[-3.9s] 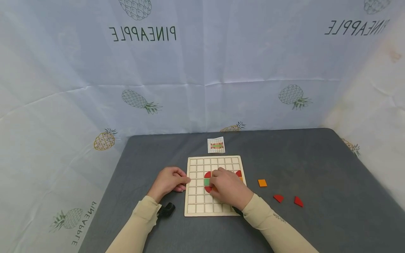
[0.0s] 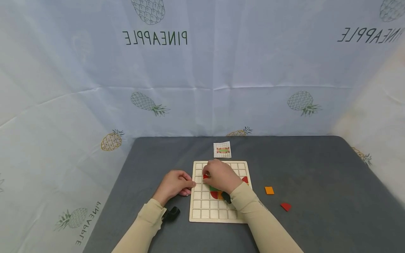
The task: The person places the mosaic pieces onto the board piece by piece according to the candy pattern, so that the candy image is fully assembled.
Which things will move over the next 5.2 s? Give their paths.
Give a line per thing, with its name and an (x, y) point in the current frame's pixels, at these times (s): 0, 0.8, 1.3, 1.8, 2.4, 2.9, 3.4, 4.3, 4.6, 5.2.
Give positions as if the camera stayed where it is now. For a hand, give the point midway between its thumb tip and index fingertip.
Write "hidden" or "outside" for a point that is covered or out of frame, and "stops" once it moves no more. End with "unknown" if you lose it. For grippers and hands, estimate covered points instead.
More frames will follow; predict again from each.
orange square tile: (270, 190) (270, 190) (270, 190) (270, 190) (270, 189) (270, 189) (231, 180) (206, 186) stops
right hand: (203, 181) (209, 179) (212, 181) (236, 183) (274, 195) (272, 194) (234, 185) (208, 189) (207, 190) (231, 193)

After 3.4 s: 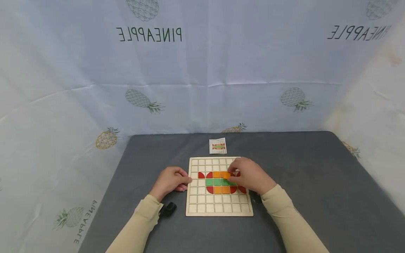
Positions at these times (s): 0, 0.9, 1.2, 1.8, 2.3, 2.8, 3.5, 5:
orange square tile: (226, 175) (201, 182) stops
red quarter-circle tile: (280, 199) (280, 199) (280, 199) (280, 199) (280, 199) (280, 199) (278, 206) (227, 188)
right hand: (229, 180) (203, 185) (202, 186) (226, 187) (277, 202) (284, 206) (283, 215) (227, 193)

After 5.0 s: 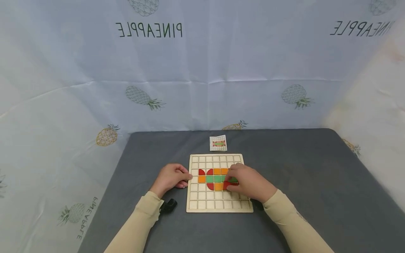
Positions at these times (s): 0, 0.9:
red quarter-circle tile: (227, 185) (204, 187)
right hand: (227, 190) (204, 190)

